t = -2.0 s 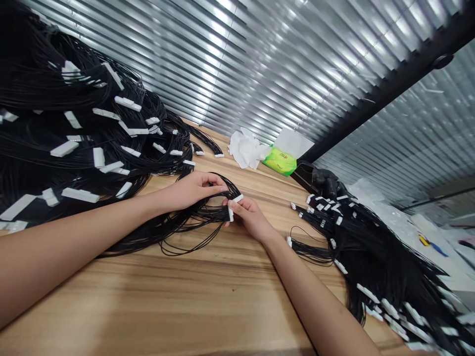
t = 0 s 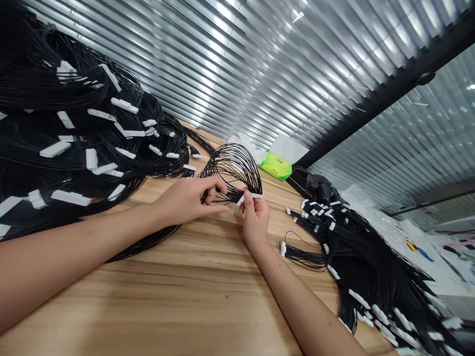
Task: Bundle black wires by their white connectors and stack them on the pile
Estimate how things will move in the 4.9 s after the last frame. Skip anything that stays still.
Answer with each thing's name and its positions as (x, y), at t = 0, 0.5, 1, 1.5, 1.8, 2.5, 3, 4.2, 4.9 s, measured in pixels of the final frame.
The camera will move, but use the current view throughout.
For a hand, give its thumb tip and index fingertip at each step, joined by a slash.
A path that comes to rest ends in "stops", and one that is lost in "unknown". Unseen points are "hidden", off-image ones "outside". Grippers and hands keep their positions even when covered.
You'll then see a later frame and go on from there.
black wire harness with white connectors: (233, 176) (237, 170) (239, 169) (231, 170) (227, 174) (218, 186) (224, 181) (204, 224) (200, 230)
left hand: (226, 207)/(223, 195) (226, 197)/(221, 194) (225, 198)/(221, 195) (227, 208)/(223, 205) (224, 225)/(228, 226) (213, 181)/(214, 174) (213, 180)/(211, 178) (216, 199)/(216, 199) (220, 203)/(220, 205)
right hand: (248, 190)/(241, 195) (249, 194)/(241, 194) (250, 196)/(243, 195) (244, 195)/(238, 196) (242, 193)/(235, 194) (228, 197)/(221, 200) (235, 195)/(228, 200) (231, 215)/(222, 223) (227, 215)/(217, 224)

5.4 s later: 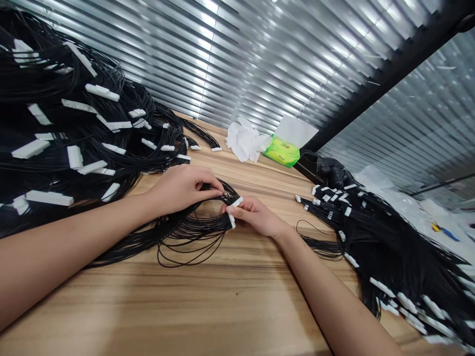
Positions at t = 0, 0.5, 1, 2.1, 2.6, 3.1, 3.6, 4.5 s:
left hand: (221, 193)/(221, 193) (226, 189)/(227, 194) (226, 189)/(228, 193) (224, 193)/(230, 195) (225, 190)/(228, 192) (224, 190)/(230, 192) (224, 191)/(230, 195) (223, 194)/(229, 196)

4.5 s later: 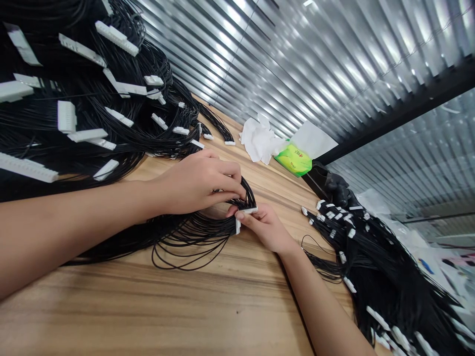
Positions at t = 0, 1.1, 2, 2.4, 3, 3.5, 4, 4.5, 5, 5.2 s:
black wire harness with white connectors: (206, 225) (206, 234) (206, 234) (205, 234) (205, 234) (247, 167) (242, 173) (252, 169) (197, 193) (184, 195)
left hand: (238, 194)/(242, 197) (240, 200)/(243, 202) (241, 196)/(244, 200) (241, 197)/(244, 200) (242, 195)/(244, 197) (238, 192)/(238, 187) (235, 183)/(234, 189) (256, 214)/(242, 212) (214, 195)/(231, 200) (210, 204)/(222, 208)
right hand: (236, 214)/(222, 215) (242, 211)/(230, 218) (240, 212)/(226, 214) (239, 212)/(224, 212) (241, 211)/(228, 212) (257, 182)/(246, 179) (251, 185)/(238, 186) (261, 183)/(252, 188) (194, 237)/(169, 250) (188, 246)/(164, 278)

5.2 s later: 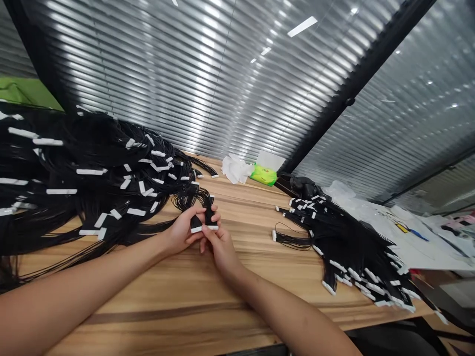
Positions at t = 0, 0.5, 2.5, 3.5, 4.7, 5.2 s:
black wire harness with white connectors: (197, 207) (204, 209) (220, 215) (236, 200) (239, 204) (241, 203)
left hand: (209, 209)/(215, 210) (213, 207)/(225, 214) (221, 226)/(217, 242) (225, 225)/(220, 241) (224, 217)/(222, 217) (221, 214)/(220, 214)
right hand: (203, 224)/(196, 242) (213, 222)/(207, 237) (226, 201)/(220, 216) (223, 205)/(224, 204) (227, 206)/(232, 208) (227, 206)/(233, 205)

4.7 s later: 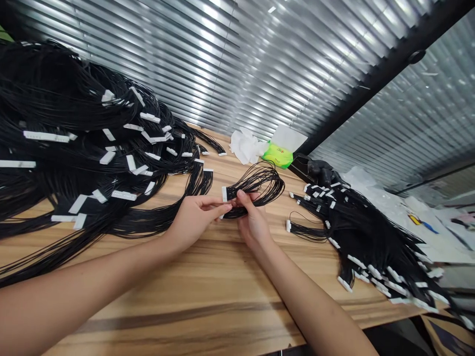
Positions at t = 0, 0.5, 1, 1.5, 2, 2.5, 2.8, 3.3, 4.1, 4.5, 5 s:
black wire harness with white connectors: (255, 190) (256, 189) (251, 184) (242, 177) (237, 176) (238, 183) (245, 184) (252, 181) (248, 177) (246, 175) (239, 171)
left hand: (235, 206)/(232, 205) (231, 201)/(228, 200) (229, 193)/(225, 195) (222, 189)/(221, 192) (234, 204)/(231, 206) (235, 211)/(236, 216) (234, 212)/(233, 220) (238, 210)/(237, 220) (236, 208)/(239, 200) (235, 205)/(238, 203) (232, 198)/(231, 201)
right hand: (239, 192)/(245, 194) (239, 192)/(245, 191) (264, 175)/(252, 179) (228, 197)/(221, 193) (237, 194)/(229, 188) (229, 198)/(229, 203) (232, 197)/(232, 203) (236, 195)/(236, 201) (231, 195)/(232, 198) (230, 195)/(230, 196) (232, 194)/(230, 190)

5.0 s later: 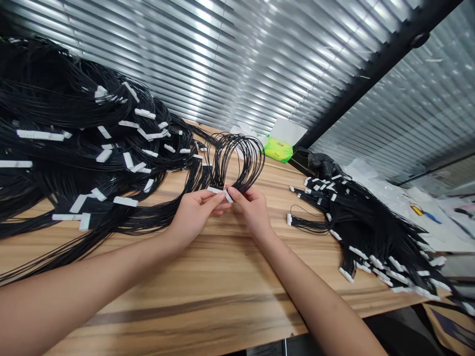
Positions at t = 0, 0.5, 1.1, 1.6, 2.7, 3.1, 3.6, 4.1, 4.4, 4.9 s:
black wire harness with white connectors: (237, 165) (234, 172) (236, 173) (233, 172) (230, 166) (223, 161) (233, 166) stops
left hand: (230, 192)/(230, 196) (234, 201)/(236, 203) (234, 204)/(236, 205) (229, 196)/(232, 202) (226, 190)/(226, 195) (220, 185)/(221, 189) (227, 191)/(229, 198) (229, 192)/(229, 202) stops
right hand: (231, 188)/(228, 185) (229, 193)/(228, 193) (226, 194)/(228, 199) (245, 177)/(230, 184) (259, 197)/(249, 209) (285, 172)/(286, 193) (276, 174)/(274, 165) (281, 188)/(279, 184) (248, 199)/(245, 195) (266, 171)/(257, 173)

